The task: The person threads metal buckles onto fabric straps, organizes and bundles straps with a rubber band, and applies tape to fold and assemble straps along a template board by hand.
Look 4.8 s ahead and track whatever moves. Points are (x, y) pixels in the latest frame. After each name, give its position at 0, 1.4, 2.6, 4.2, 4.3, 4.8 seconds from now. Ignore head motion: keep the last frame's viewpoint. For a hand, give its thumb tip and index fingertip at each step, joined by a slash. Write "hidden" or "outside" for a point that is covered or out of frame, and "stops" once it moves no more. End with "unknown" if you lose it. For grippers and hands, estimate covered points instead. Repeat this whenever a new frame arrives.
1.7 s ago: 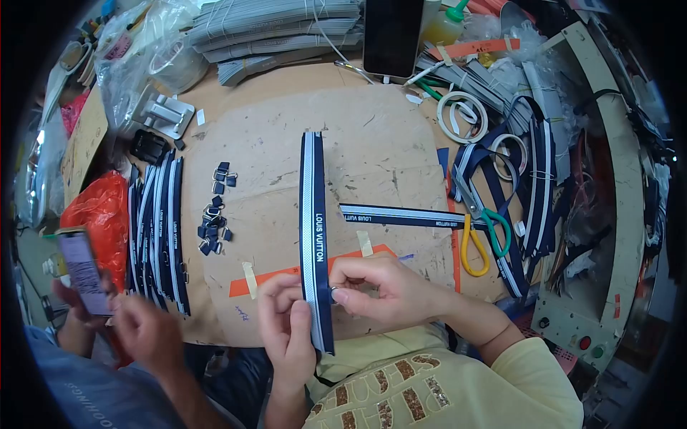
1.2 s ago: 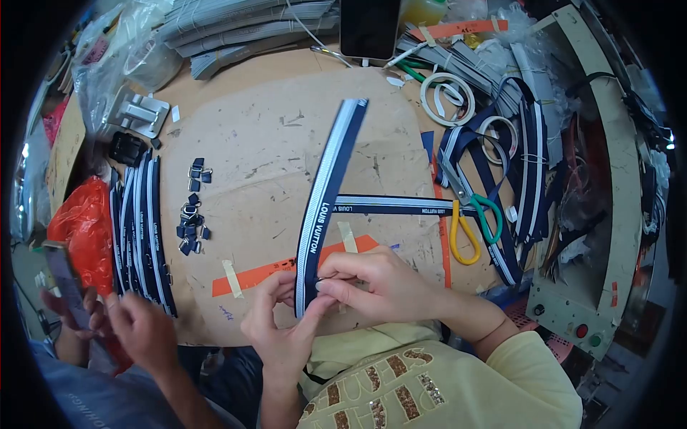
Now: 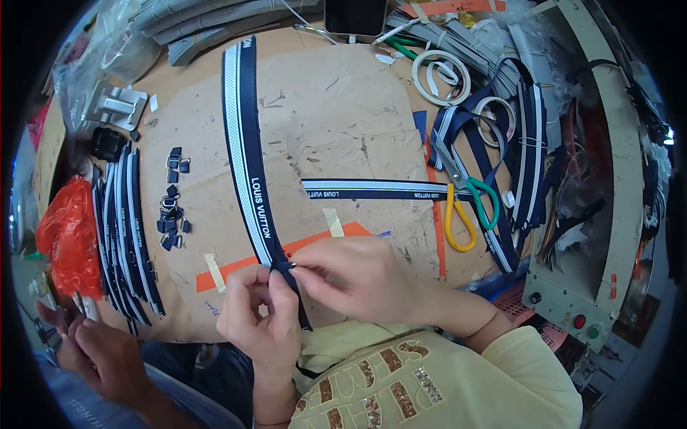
navy striped strap with metal buckle: (250, 193) (253, 195) (289, 209) (134, 239) (139, 237) (130, 233)
pile of metal buckles with navy tabs: (173, 204) (173, 204) (173, 204) (173, 204) (173, 204) (180, 175)
left hand: (274, 278)/(270, 277) (289, 295)/(282, 297) (296, 297)/(258, 272) (113, 287)/(121, 270) (134, 289)/(134, 282) (201, 186)/(170, 158)
right hand: (312, 276)/(299, 266) (322, 291)/(322, 287) (323, 271)/(326, 272) (283, 348)/(201, 347) (312, 301)/(253, 285) (321, 236)/(304, 225)

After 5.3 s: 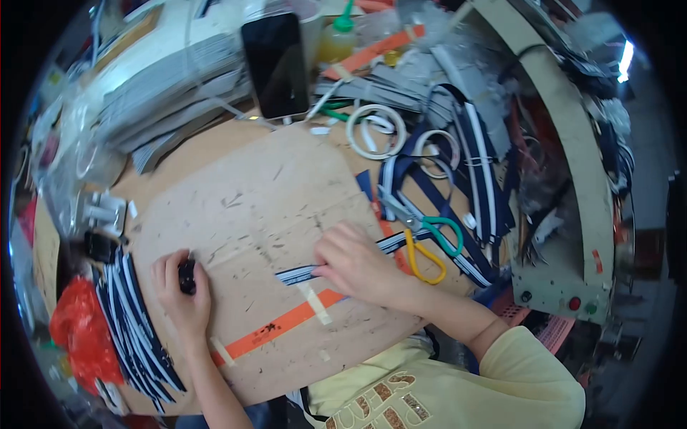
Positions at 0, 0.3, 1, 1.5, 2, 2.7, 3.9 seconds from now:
green and yellow handled scissors: (419, 230) (419, 230) (412, 229) (453, 227) (419, 187) (414, 196) (414, 196)
navy striped strap piece with lettering: (349, 258) (358, 259) (359, 247) (353, 253) stops
left hand: (198, 268)/(191, 257) (206, 271)/(198, 259) (386, 247)/(381, 233) (374, 166)/(368, 165) (371, 172)/(367, 172) unknown
right hand: (319, 268)/(323, 257) (346, 265)/(353, 256) (430, 253)/(446, 235) (446, 240)/(456, 215) (423, 201)/(431, 181) (457, 187)/(459, 160) unknown

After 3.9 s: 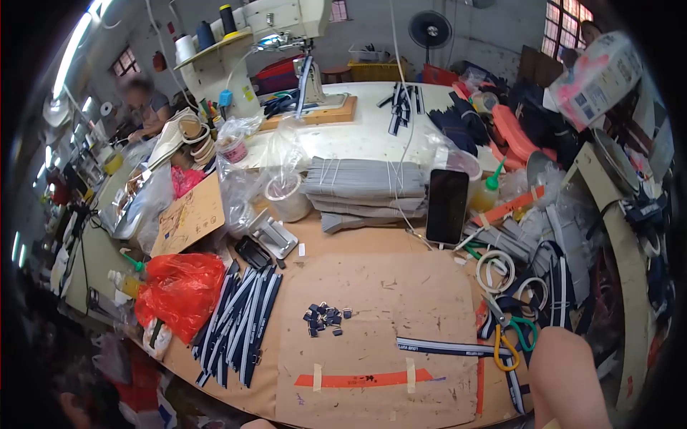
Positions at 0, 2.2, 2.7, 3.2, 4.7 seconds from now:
pile of navy striped straps: (236, 320) (236, 320) (236, 320) (236, 320) (255, 324)

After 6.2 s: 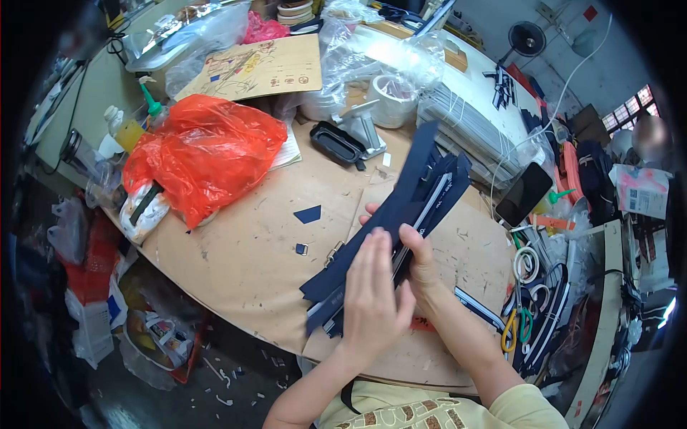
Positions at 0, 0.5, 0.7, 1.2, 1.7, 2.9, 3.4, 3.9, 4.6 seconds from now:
pile of navy striped straps: (392, 231) (472, 185) (512, 175) (320, 203) (321, 253) (376, 255) (318, 269) (218, 326) (271, 293)
left hand: (405, 282)/(385, 236) (419, 274)/(395, 205) (435, 255)/(422, 191) (383, 276)/(368, 231) (350, 241)/(338, 191) (448, 339)/(434, 269) (425, 292)/(407, 248) (216, 319)/(207, 288) (283, 287)/(290, 260)
right hand: (398, 226)/(387, 196) (441, 222)/(429, 174) (458, 222)/(456, 162) (405, 251)/(419, 184) (426, 281)/(433, 274) (422, 309)/(457, 246) (402, 311)/(423, 261) (323, 242)/(328, 226) (410, 258)/(412, 240)

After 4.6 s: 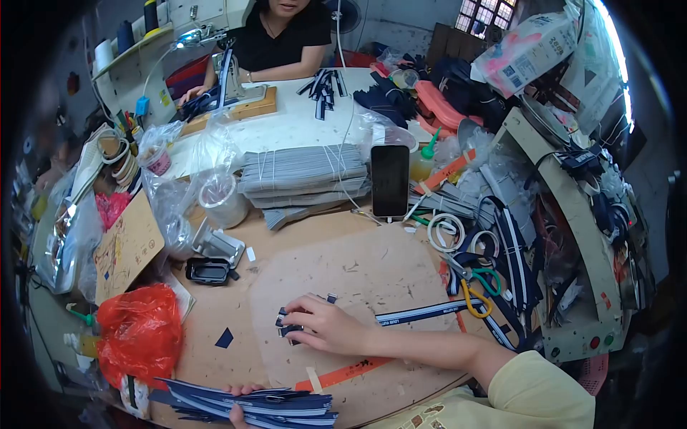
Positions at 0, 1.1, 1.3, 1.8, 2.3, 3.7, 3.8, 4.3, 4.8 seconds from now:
pile of navy striped straps: (247, 405) (309, 371) (311, 374) outside (274, 417) (280, 312) (286, 314) (322, 264) (329, 179)
navy striped strap piece with lettering: (427, 312) (432, 311) (427, 318) (512, 231) (555, 209) hidden hidden hidden hidden
left hand: (231, 407)/(224, 386) (274, 371)/(274, 345) (272, 373)/(272, 348) outside/(219, 415) (249, 417)/(238, 395) (317, 296)/(291, 286) (317, 301)/(292, 293) (369, 274)/(344, 258) (230, 171)/(213, 179)
right hand: (295, 338)/(288, 324) (421, 330)/(423, 312) (431, 318)/(435, 308) (522, 241)/(524, 235) (564, 208)/(566, 199) (361, 341)/(327, 293) (361, 347)/(327, 299) (369, 320)/(358, 271) (364, 232)/(346, 190)

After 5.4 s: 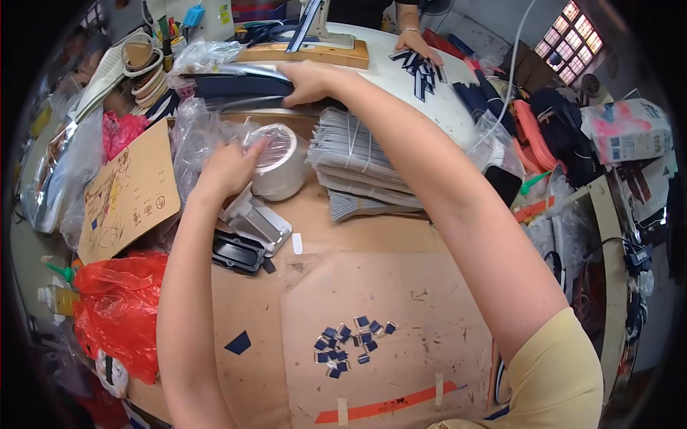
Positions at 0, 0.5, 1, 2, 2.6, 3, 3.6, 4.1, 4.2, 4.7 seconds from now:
pile of navy striped straps: (245, 86) (269, 85) (292, 82) stops
black smartphone: (501, 184) (501, 184) (493, 207) (567, 195) (540, 143) (523, 152) (529, 165) stops
rubber-banded bundle of navy straps: (559, 319) (559, 319) (559, 319) (559, 319) (559, 319) (559, 319) (559, 319) (566, 314) (563, 313) (582, 341)
left hand: (257, 141)/(236, 155) (259, 147)/(250, 132) (247, 389)/(247, 374) (292, 412)/(283, 401) (266, 399)/(258, 390) (271, 404)/(262, 395) (292, 420)/(280, 409) (390, 359)/(390, 345) (425, 351)/(427, 339) (519, 401)/(517, 374)
right hand: (285, 100)/(289, 65) (276, 112)/(287, 63) (481, 226)/(514, 206) (557, 216)/(581, 190) (547, 168)/(561, 137) (529, 176)/(535, 147) (543, 223)/(546, 207) (552, 317)/(559, 306) (557, 313)/(567, 304) (567, 363)/(579, 340)

